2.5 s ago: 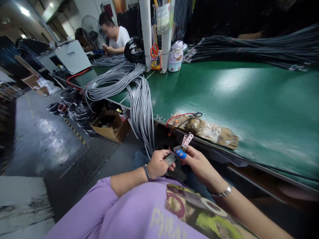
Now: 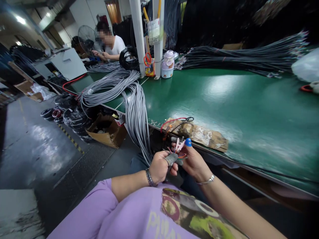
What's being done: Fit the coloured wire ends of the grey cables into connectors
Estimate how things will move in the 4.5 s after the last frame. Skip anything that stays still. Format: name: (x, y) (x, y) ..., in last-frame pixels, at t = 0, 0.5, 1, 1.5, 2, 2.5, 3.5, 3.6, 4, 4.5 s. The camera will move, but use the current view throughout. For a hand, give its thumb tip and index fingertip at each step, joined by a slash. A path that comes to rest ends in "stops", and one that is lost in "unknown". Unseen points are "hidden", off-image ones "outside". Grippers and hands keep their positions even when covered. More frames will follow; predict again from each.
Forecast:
grey cable with coloured wire ends: (170, 152) (169, 155) (171, 165) (170, 161) (166, 155) (170, 152) (170, 155) (169, 154) (170, 151) (167, 154)
left hand: (179, 154)/(178, 160) (176, 157)/(175, 164) (184, 173)/(176, 178) (180, 166)/(174, 170) (174, 159)/(172, 165) (179, 155)/(179, 161) (177, 158)/(176, 165) (177, 157)/(175, 164) (179, 154)/(177, 161) (174, 158)/(172, 163)

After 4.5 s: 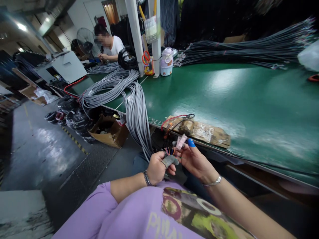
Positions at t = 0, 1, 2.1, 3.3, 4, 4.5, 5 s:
grey cable with coloured wire ends: (168, 152) (168, 155) (168, 148) (171, 149) (168, 151) (172, 159) (174, 153)
left hand: (175, 156)/(174, 162) (178, 159)/(175, 165) (177, 152)/(176, 157) (178, 151)/(176, 157) (173, 154)/(172, 160) (177, 163)/(177, 160) (178, 157)/(177, 153)
right hand: (189, 140)/(178, 146) (179, 158)/(179, 160) (185, 139)/(181, 148) (186, 136)/(174, 143) (180, 155)/(179, 157) (180, 151)/(180, 155) (184, 135)/(177, 140)

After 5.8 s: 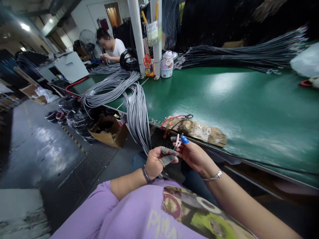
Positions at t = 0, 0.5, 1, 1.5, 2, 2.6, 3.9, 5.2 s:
grey cable with coloured wire ends: (172, 153) (173, 151) (172, 160) hidden hidden hidden hidden hidden
left hand: (175, 157)/(174, 153) (176, 152)/(174, 151) (176, 163)/(173, 159) (201, 197)/(217, 191) (244, 226)/(243, 214) (244, 185)/(233, 180) outside outside
right hand: (182, 137)/(176, 142) (185, 134)/(174, 139) (189, 144)/(181, 152) (199, 203)/(183, 191) outside/(258, 221) outside outside outside

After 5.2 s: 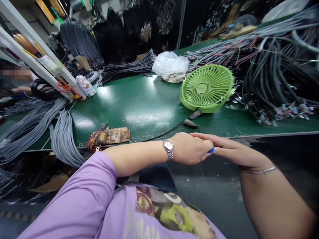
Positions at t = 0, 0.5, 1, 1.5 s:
green desk fan: (206, 88) (206, 88) (194, 84) (168, 77)
left hand: (211, 155)/(203, 151) (201, 137)/(196, 135) (185, 115)/(182, 114) (180, 109)/(177, 109)
right hand: (206, 149)/(190, 136) (225, 122)/(219, 115) (201, 99)/(209, 89) (175, 89)/(178, 81)

